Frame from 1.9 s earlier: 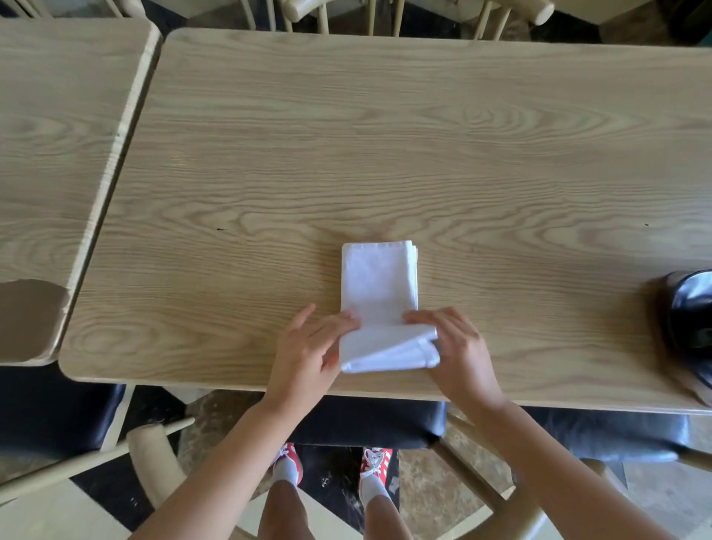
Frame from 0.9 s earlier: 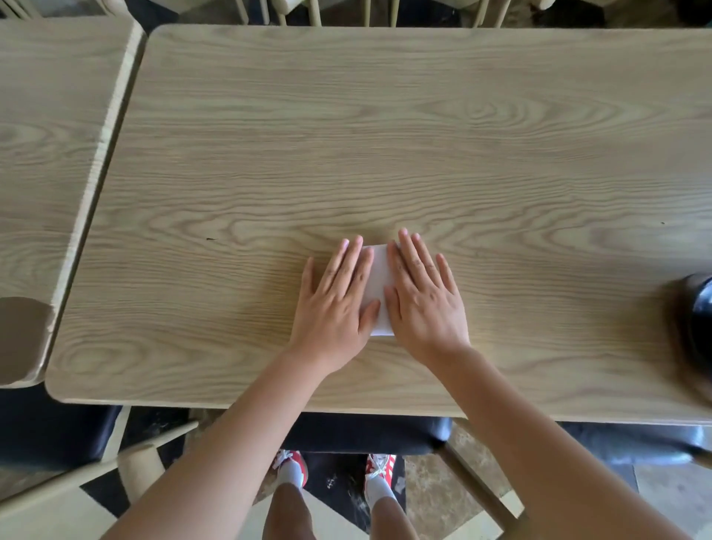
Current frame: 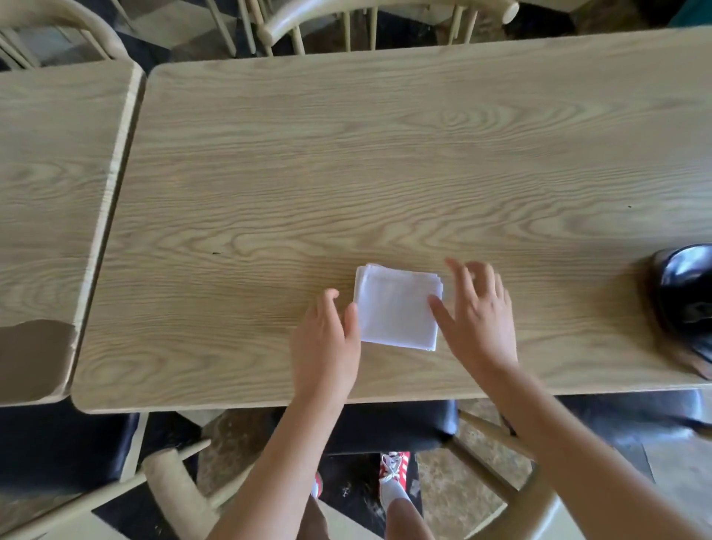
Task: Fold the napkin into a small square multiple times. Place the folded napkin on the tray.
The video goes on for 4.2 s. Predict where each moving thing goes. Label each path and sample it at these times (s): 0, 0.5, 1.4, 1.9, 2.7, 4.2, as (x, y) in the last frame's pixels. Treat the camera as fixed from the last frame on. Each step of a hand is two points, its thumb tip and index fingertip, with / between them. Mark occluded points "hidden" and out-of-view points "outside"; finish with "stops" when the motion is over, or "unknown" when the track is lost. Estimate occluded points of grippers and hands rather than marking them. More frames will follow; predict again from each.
white cloth napkin: (397, 307) (390, 305) (453, 304) (653, 510) hidden outside
left hand: (349, 303)/(337, 299) (352, 304)/(356, 309) (388, 372)/(424, 254) unknown
right hand: (433, 299)/(448, 268) (425, 297)/(430, 287) (554, 337)/(598, 239) unknown

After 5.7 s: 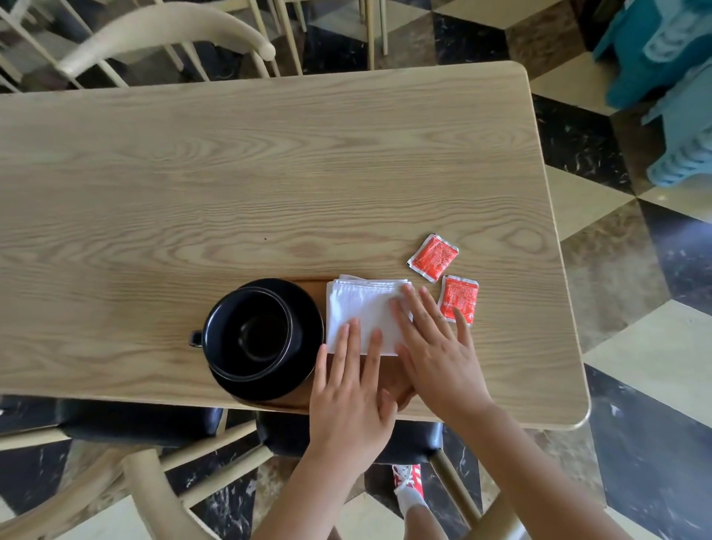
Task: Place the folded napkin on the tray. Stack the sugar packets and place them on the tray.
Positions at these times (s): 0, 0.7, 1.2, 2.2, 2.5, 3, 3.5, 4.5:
red sugar packet: (433, 257) (440, 252) (444, 242) (307, 324) (303, 349) hidden (226, 456) (354, 403)
red sugar packet: (458, 299) (456, 300) (462, 311) (315, 327) (310, 341) (218, 452) (239, 440) (355, 402)
left hand: (379, 389)/(370, 334) (435, 249)/(413, 247) (439, 244)/(435, 231) (297, 323)/(325, 323) (267, 367)/(299, 312) (205, 468)/outside (178, 464)/(156, 518) (324, 399)/(341, 408)
right hand: (404, 348)/(400, 302) (458, 306)/(471, 280) (471, 313)/(474, 295) (328, 366)/(332, 311) (305, 361)/(309, 380) unknown

